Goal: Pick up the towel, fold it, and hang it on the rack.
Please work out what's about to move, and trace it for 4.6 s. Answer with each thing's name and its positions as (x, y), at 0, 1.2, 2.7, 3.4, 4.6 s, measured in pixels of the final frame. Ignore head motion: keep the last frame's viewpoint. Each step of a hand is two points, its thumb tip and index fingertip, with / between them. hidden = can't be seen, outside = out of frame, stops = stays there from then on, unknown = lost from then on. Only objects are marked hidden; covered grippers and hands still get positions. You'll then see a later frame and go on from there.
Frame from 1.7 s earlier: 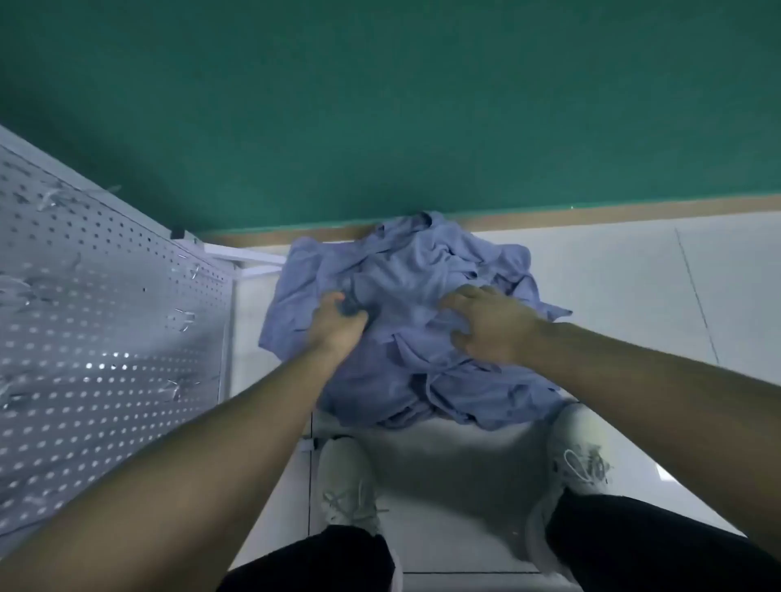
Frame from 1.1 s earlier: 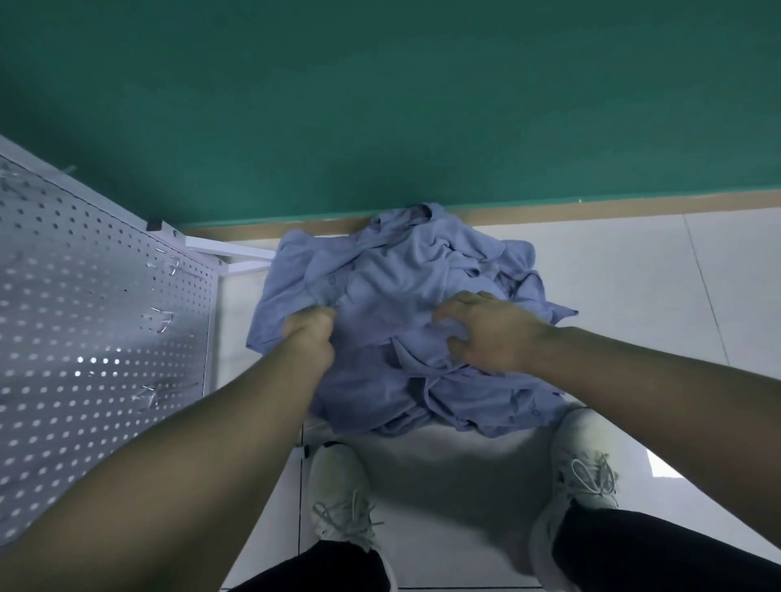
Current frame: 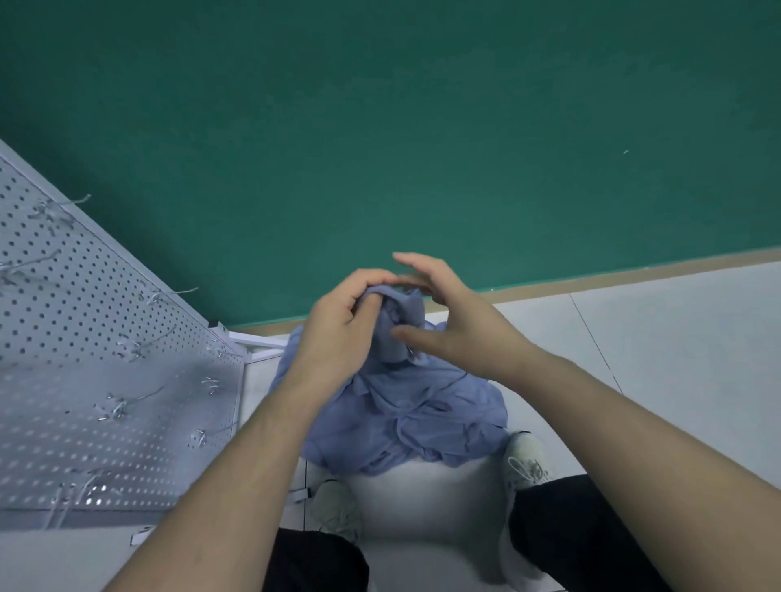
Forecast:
lavender-blue towel: (393, 339) (410, 295) (426, 334) (404, 335) (440, 202)
left hand: (374, 295)/(401, 282) (321, 267)/(326, 261) (416, 302)/(428, 294) (368, 279)/(380, 296) (297, 18)/(337, 99)
right hand: (393, 330)/(393, 261) (514, 250)/(540, 249) (421, 284)/(437, 281) (438, 321)/(446, 321) (496, 29)/outside

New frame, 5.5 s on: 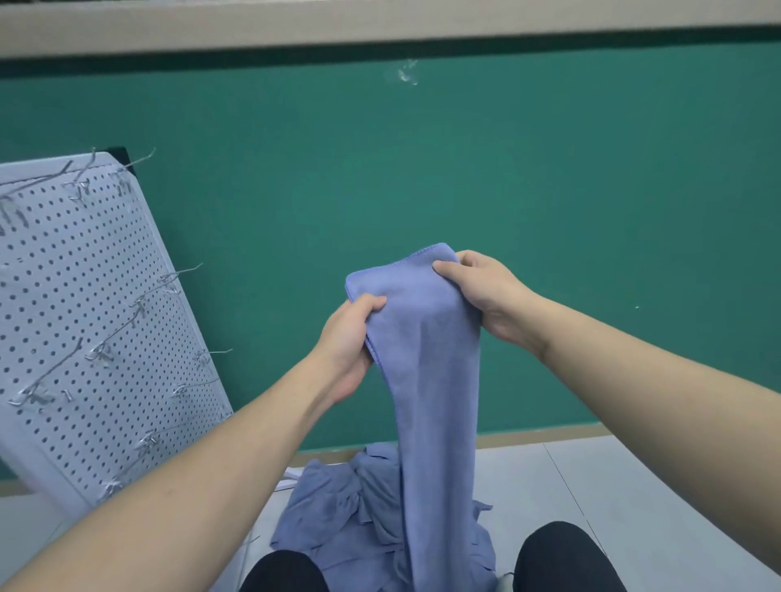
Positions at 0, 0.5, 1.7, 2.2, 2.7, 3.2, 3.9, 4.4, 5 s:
lavender-blue towel: (432, 378) (435, 363) (428, 397) (427, 423) (445, 407) (452, 428) (441, 421) (463, 435) (446, 434)
left hand: (383, 303)/(400, 297) (372, 268)/(400, 276) (361, 301)/(381, 299) (379, 319)/(406, 348) (409, 330)/(424, 340) (405, 368)/(413, 373) (417, 337)/(412, 330) (425, 362)/(433, 344) (419, 386)/(422, 379)
right hand: (431, 265)/(435, 275) (445, 315)/(433, 316) (435, 305)/(421, 294) (433, 320)/(420, 336) (443, 310)/(429, 339) (444, 325)/(437, 337) (486, 326)/(469, 319) (510, 325)/(480, 331) (482, 376)/(484, 368)

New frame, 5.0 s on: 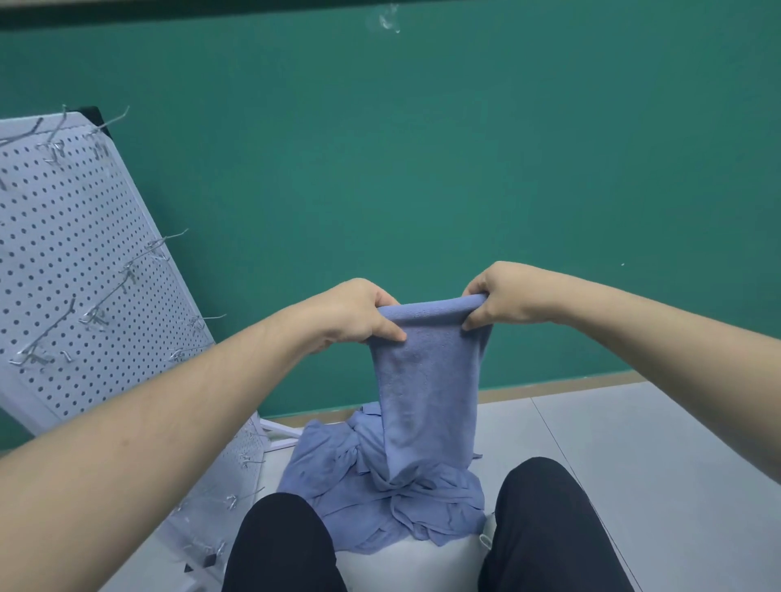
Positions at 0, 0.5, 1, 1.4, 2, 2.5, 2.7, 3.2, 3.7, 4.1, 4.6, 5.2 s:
lavender-blue towel: (430, 378) (430, 350) (421, 377) (418, 369) (418, 362) (409, 364) (410, 360) (394, 356) (377, 357) (361, 356) (304, 301) (215, 207)
left hand: (404, 336)/(406, 329) (388, 277)/(398, 279) (406, 292)/(392, 286) (399, 294)/(388, 294) (399, 289)/(406, 284) (384, 283)/(400, 283) (382, 276)/(399, 274) (343, 251)/(355, 250) (293, 305)/(307, 300) (279, 361)/(283, 361) (287, 266)/(293, 281) (180, 157)/(195, 174)
right hand: (463, 324)/(466, 317) (469, 260)/(467, 282) (422, 301)/(429, 287) (413, 291)/(438, 298) (409, 286)/(395, 294) (423, 310)/(426, 281) (400, 343)/(423, 305) (389, 405)/(388, 394) (372, 344)/(372, 353) (336, 333)/(338, 297) (294, 274)/(312, 255) (230, 175)/(212, 154)

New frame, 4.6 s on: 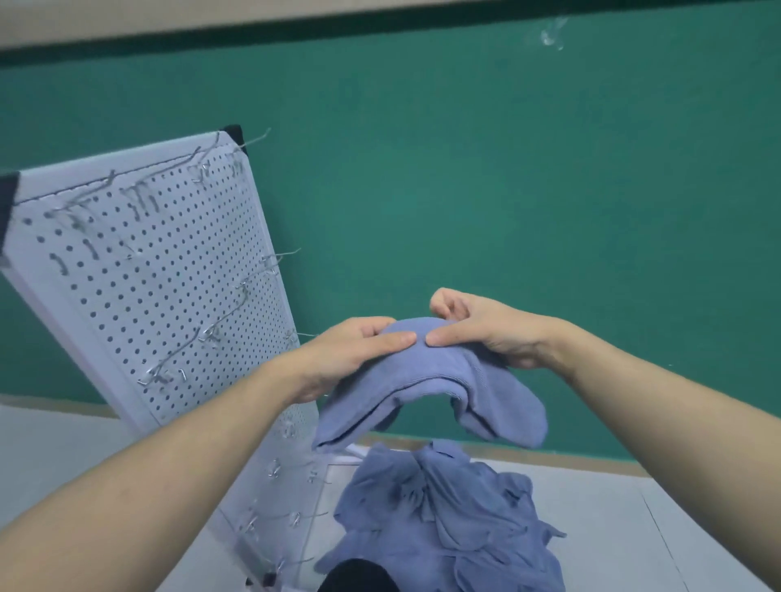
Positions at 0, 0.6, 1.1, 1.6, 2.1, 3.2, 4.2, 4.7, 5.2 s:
lavender-blue towel: (425, 369) (337, 238) (297, 166) (280, 157) (286, 148) (278, 165) (298, 206) hidden hidden
left hand: (420, 335)/(419, 346) (315, 190)/(322, 203) (273, 128)/(283, 139) (245, 116)/(247, 128) (260, 105)/(258, 111) (280, 193)/(253, 158) (462, 398)/(463, 393) (458, 478)/(461, 477) (454, 498)/(444, 480)
right hand: (425, 344)/(444, 319) (359, 209)/(346, 187) (316, 115)/(309, 115) (286, 103)/(284, 110) (307, 98)/(300, 99) (274, 189)/(283, 189) (507, 376)/(510, 381) (505, 468)/(500, 467) (488, 485)/(487, 478)

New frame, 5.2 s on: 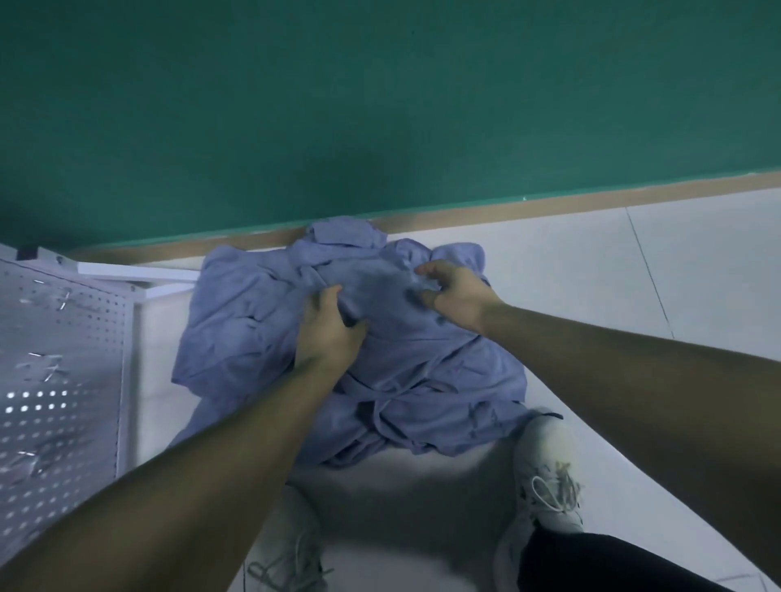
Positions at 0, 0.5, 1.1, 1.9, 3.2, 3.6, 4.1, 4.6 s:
lavender-blue towel: (390, 320) (384, 326) (401, 341) (427, 517) hidden hidden hidden hidden
left hand: (360, 323)/(338, 294) (356, 339)/(356, 339) (378, 345)/(371, 326) (286, 203)/(304, 234) (358, 297)/(506, 336) (310, 270)/(520, 282) unknown
right hand: (419, 291)/(416, 273) (412, 360)/(411, 353) (423, 296)/(427, 299) (475, 286)/(468, 299) outside/(378, 307) unknown

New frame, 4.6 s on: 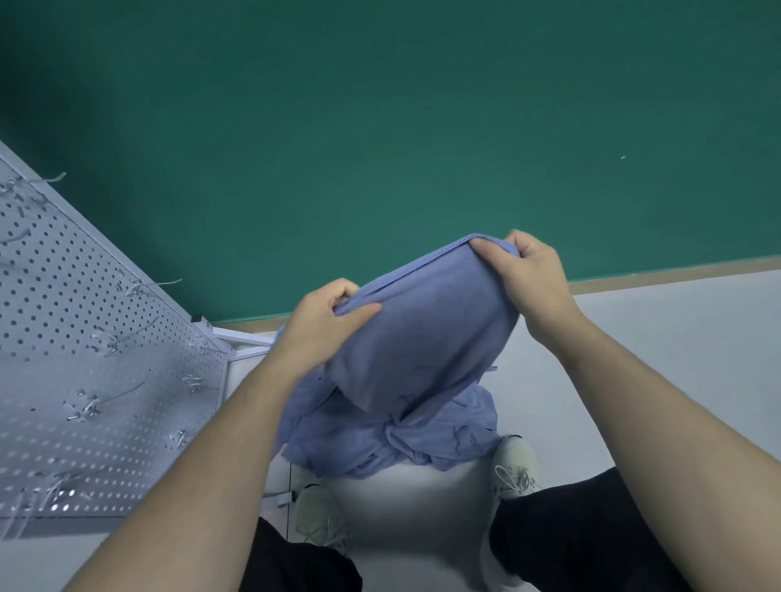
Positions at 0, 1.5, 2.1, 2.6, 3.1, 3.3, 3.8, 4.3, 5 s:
lavender-blue towel: (421, 332) (402, 358) (403, 360) (402, 361) (397, 363) (399, 358) (405, 356) (398, 353) (418, 324)
left hand: (377, 306)/(362, 312) (379, 296)/(383, 300) (396, 296)/(396, 294) (392, 295)/(388, 280) (383, 293)/(380, 273) (379, 287)/(382, 266) (382, 292)/(396, 280) (344, 308)/(376, 318) (374, 288)/(391, 273)
right hand: (472, 237)/(514, 259) (426, 274)/(451, 289) (403, 303)/(404, 301) (402, 300)/(399, 296) (405, 301)/(391, 284) (408, 303)/(409, 291) (407, 335)/(421, 323) (437, 334)/(451, 330) (450, 271)/(481, 264)

